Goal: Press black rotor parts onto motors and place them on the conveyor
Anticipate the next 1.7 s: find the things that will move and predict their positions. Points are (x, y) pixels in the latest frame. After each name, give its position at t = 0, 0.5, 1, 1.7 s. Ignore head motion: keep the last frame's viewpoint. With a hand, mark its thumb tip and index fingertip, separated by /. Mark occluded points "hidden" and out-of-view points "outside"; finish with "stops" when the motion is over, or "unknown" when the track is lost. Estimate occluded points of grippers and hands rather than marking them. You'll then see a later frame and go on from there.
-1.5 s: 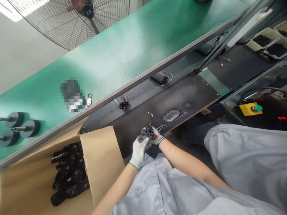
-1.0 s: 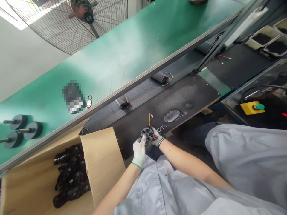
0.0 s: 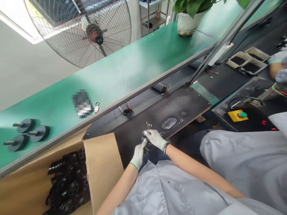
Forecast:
motor with black rotor and colored wires: (146, 141) (146, 138) (145, 137) (148, 129)
left hand: (145, 138)/(147, 149) (146, 137)/(147, 147) (144, 136)/(147, 148) (153, 135)/(147, 126)
right hand: (144, 132)/(143, 134) (144, 130)/(143, 133) (144, 129)/(142, 133) (151, 122)/(150, 123)

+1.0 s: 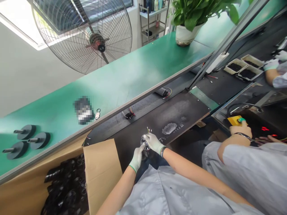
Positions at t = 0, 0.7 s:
motor with black rotor and colored wires: (145, 143) (149, 135)
left hand: (144, 142)/(147, 155) (153, 142)/(147, 132)
right hand: (144, 135)/(143, 139) (151, 128)/(150, 129)

